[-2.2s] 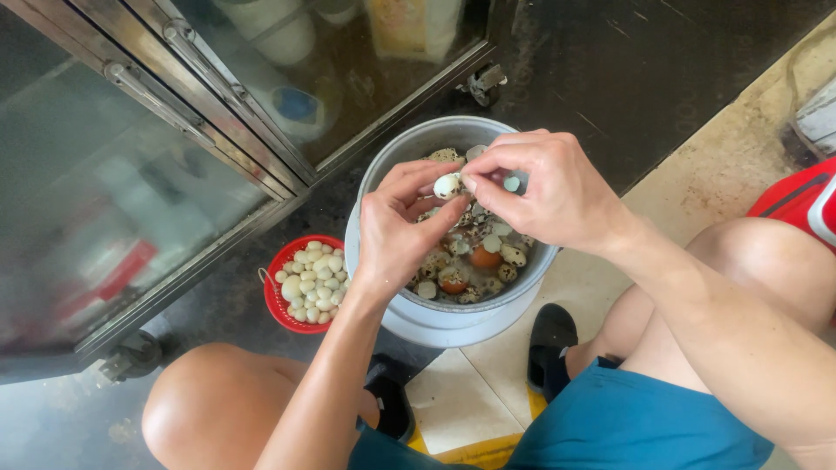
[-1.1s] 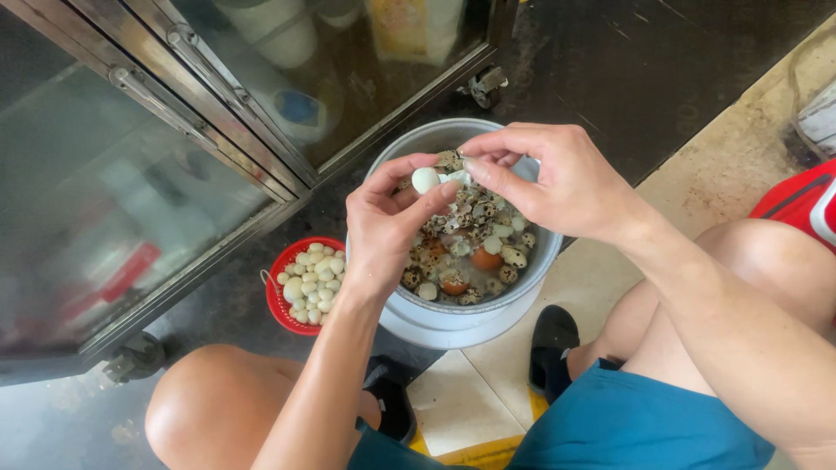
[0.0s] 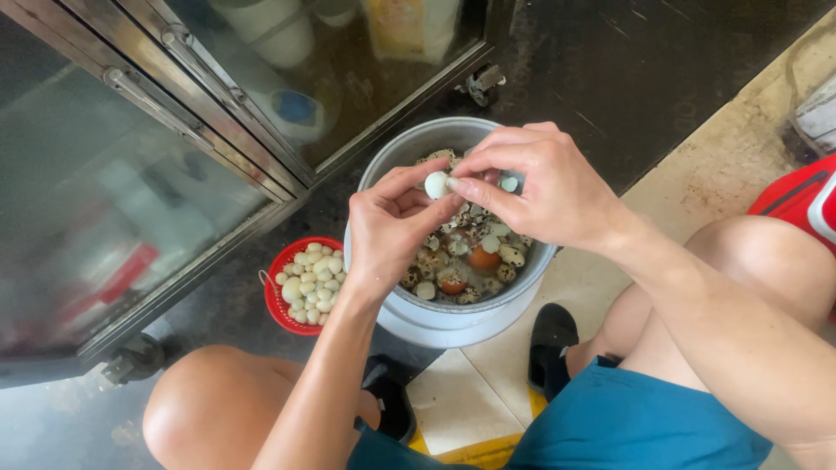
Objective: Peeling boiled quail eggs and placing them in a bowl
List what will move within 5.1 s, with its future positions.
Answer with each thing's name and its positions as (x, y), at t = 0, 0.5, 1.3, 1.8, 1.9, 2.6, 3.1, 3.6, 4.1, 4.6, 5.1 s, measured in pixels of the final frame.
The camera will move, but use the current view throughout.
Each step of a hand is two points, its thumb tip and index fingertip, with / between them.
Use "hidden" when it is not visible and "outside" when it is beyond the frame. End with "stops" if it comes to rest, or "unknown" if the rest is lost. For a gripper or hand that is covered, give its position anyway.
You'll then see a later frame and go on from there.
quail egg: (438, 185) (443, 186) (416, 172) (433, 189) (432, 190) (429, 180) (431, 194) (432, 206) (405, 195) (377, 184) (348, 172)
left hand: (463, 200)/(443, 160) (464, 201)/(444, 160) (438, 185)/(422, 147) (465, 198)/(447, 170) (465, 198)/(446, 170) (463, 194)/(446, 155) (422, 172)/(421, 155) (451, 213)/(437, 179) (452, 253)/(446, 262) (437, 217)/(436, 216) (362, 181)/(352, 154)
right hand: (455, 181)/(451, 180) (465, 177)/(463, 188) (468, 179)/(463, 178) (456, 186)/(448, 185) (457, 186)/(449, 188) (470, 170)/(461, 174) (488, 140)/(481, 140) (486, 208)/(477, 190) (503, 274)/(499, 268) (473, 273)/(476, 254) (490, 182)/(480, 181)

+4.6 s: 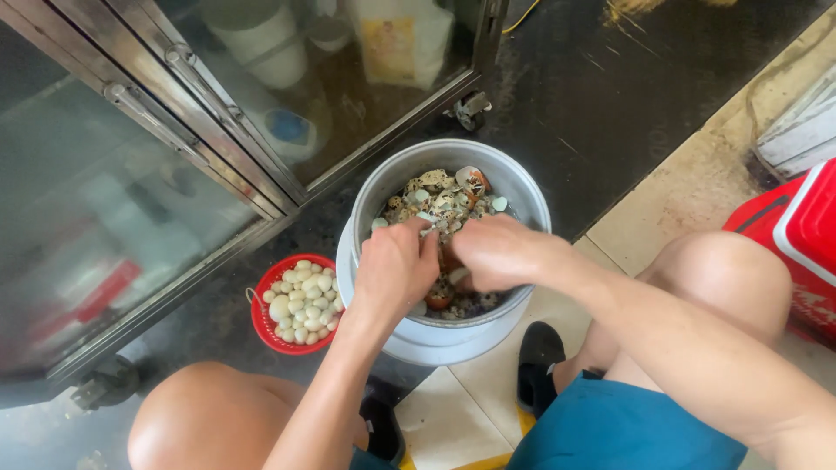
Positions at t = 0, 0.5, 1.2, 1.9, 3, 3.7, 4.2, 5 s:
quail egg: (376, 202) (348, 190) hidden hidden hidden hidden hidden hidden
quail egg: hidden hidden hidden (470, 234) (470, 210) (419, 195) (426, 192) (439, 186)
left hand: (432, 234)/(430, 234) (361, 198)/(352, 172) (297, 294)/(288, 295) (248, 195)/(257, 191) (442, 189)/(443, 204) (398, 193)/(410, 189) (416, 193)/(420, 190) (432, 182)/(437, 177)
right hand: (467, 289)/(469, 271) (483, 201)/(473, 201) (510, 226)/(519, 238) (465, 255)/(460, 229) (457, 228)/(471, 214) (421, 215)/(413, 187) (467, 213)/(468, 202) (437, 210)/(433, 176)

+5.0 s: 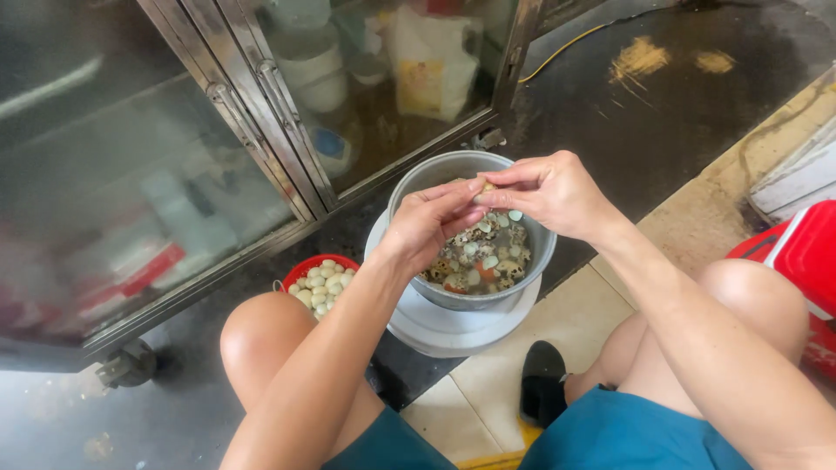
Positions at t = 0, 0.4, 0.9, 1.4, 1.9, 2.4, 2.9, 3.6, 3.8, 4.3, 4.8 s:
quail egg: (486, 185) (489, 186) (461, 183) (449, 188) (447, 186) (453, 190) (447, 189) (457, 193) (456, 187) stops
left hand: (481, 181)/(482, 181) (483, 168)/(490, 182) (451, 166)/(464, 179) (440, 166)/(455, 188) (438, 163)/(454, 174) (450, 164)/(460, 195) (444, 161)/(447, 197) (450, 172)/(464, 187) (451, 172)/(459, 184) (451, 177)/(456, 182) (452, 178)/(455, 174)
right hand: (484, 203)/(482, 176) (491, 196)/(494, 170) (465, 176)/(469, 168) (457, 187)/(456, 173) (472, 169)/(468, 170) (458, 184)/(457, 176) (461, 177)/(451, 174) (477, 168)/(469, 172) (470, 174)/(465, 179) (475, 175)/(469, 179) (482, 168)/(474, 173)

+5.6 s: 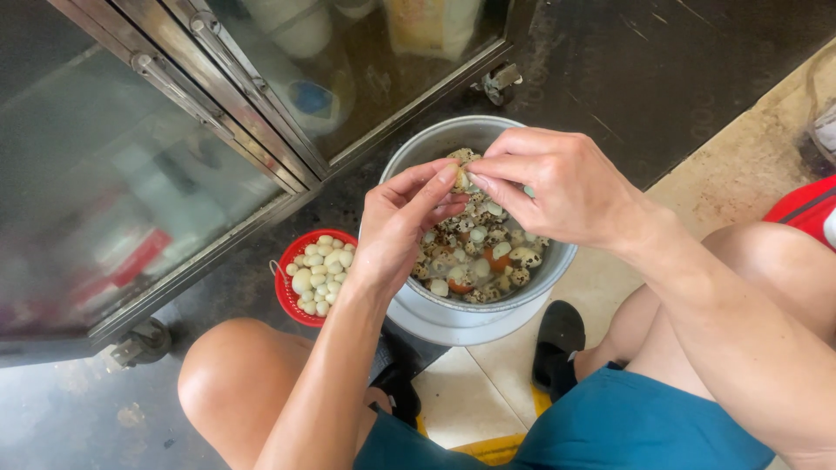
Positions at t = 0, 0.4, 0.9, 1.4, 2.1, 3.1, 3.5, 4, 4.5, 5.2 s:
quail egg: (461, 178) (466, 181) (465, 180) (450, 177) (457, 189) (442, 185) (448, 181) (442, 185) (441, 175) (447, 184)
left hand: (454, 171)/(457, 161) (460, 178)/(459, 163) (459, 186)/(464, 157) (472, 196)/(455, 160) (476, 201)/(465, 169) (475, 194)/(456, 168) (480, 195)/(458, 154) (475, 194)/(456, 164) (466, 186)/(454, 146) (474, 192)/(454, 165)
right hand: (480, 173)/(476, 182) (483, 169)/(479, 177) (498, 164)/(492, 170) (490, 176)/(473, 169) (481, 184)/(475, 190) (485, 175)/(477, 182) (471, 172)/(471, 182) (467, 168)/(467, 180) (480, 164)/(484, 171) (467, 183)/(460, 181)

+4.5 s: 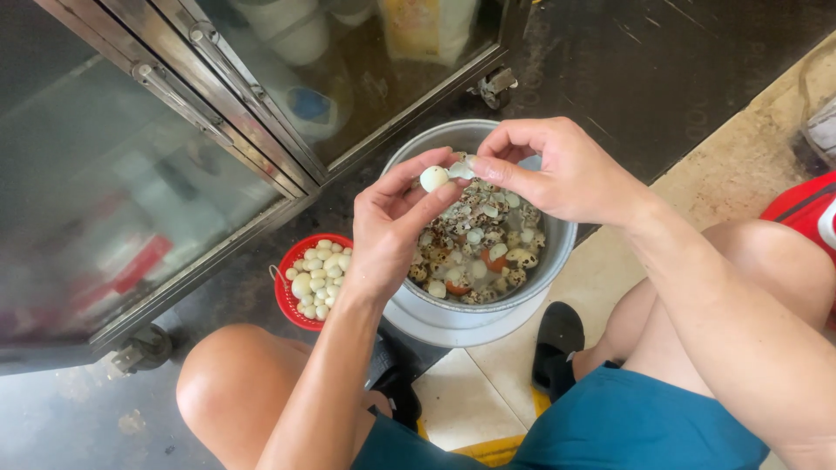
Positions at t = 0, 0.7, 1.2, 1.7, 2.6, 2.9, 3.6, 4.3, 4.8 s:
quail egg: (435, 179) (441, 187) (445, 189) (425, 176) (463, 204) (486, 261) (405, 193) hidden hidden
left hand: (459, 190)/(447, 150) (468, 195)/(448, 169) (473, 199)/(457, 169) (438, 180)/(425, 149) (458, 180)/(463, 167) (457, 193)/(453, 185) (426, 192)/(410, 174) (325, 295)/(321, 286) (325, 154)/(331, 147)
right hand: (473, 168)/(477, 175) (461, 186)/(453, 184) (465, 182)/(462, 184) (490, 182)/(486, 187) (458, 225)/(446, 193) (496, 264)/(492, 251) (450, 212)/(439, 192) (429, 264)/(424, 250) (424, 216)/(418, 191)

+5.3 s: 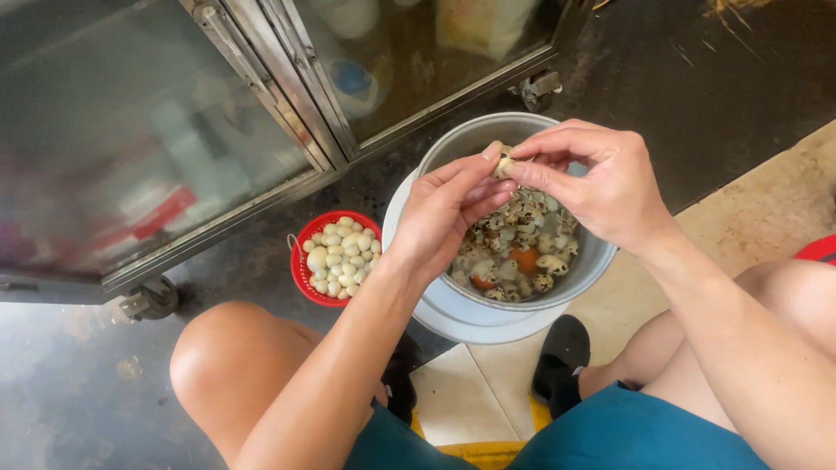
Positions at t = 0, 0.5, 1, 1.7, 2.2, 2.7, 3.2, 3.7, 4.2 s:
quail egg: (504, 167) (519, 168) (509, 171) (513, 168) (516, 168) (520, 177) (508, 171) (507, 170) (509, 179)
left hand: (492, 164)/(502, 151) (505, 158)/(520, 159) (505, 153)/(512, 173) (503, 170)/(514, 151) (509, 172)/(515, 153) (511, 189)/(521, 159) (505, 174)/(508, 153) (509, 176)/(505, 158) (497, 170)/(518, 159)
right hand: (508, 172)/(513, 155) (545, 140)/(537, 143) (529, 160)/(528, 165) (533, 169)/(527, 166) (539, 167)/(532, 165) (548, 160)/(544, 162) (536, 173)/(526, 171) (531, 181)/(523, 174) (541, 168)/(537, 174)

